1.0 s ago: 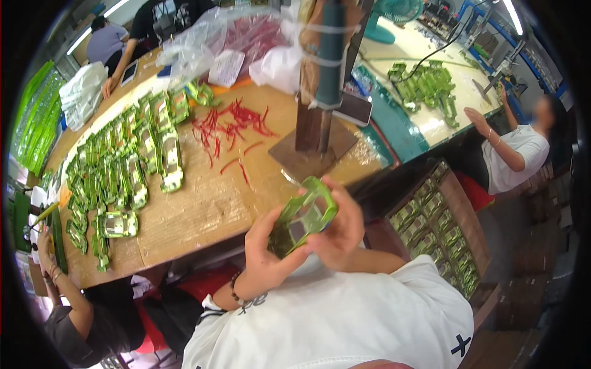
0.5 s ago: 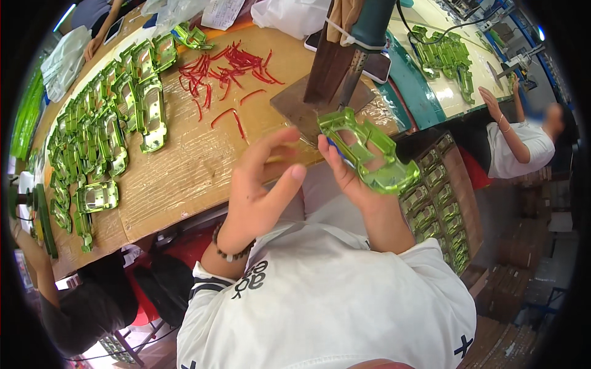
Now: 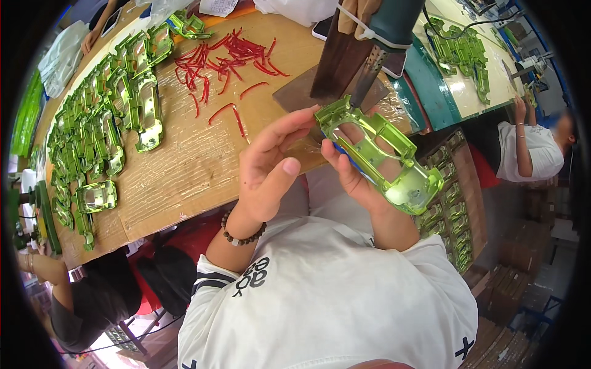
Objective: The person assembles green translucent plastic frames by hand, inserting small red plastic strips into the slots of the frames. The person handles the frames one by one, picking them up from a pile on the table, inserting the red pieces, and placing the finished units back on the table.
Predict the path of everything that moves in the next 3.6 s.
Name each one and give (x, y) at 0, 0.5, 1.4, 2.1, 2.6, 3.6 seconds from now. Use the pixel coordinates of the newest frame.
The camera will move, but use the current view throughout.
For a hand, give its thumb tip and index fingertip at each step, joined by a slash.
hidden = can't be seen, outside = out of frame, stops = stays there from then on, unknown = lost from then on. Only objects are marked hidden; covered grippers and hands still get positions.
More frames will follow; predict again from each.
green plastic toy car frame: (377, 155) (385, 155) (393, 148) (396, 149) (370, 158) (450, 157)
left hand: (296, 161)/(303, 111) (298, 176)/(312, 112) (334, 193)/(333, 108) (339, 202)/(338, 108) (330, 184)/(312, 100) (238, 146)/(238, 119)
right hand: (378, 113)/(335, 112) (386, 116)/(354, 106) (398, 109)/(365, 103) (401, 109)/(380, 113) (390, 131)/(361, 118) (457, 156)/(459, 157)

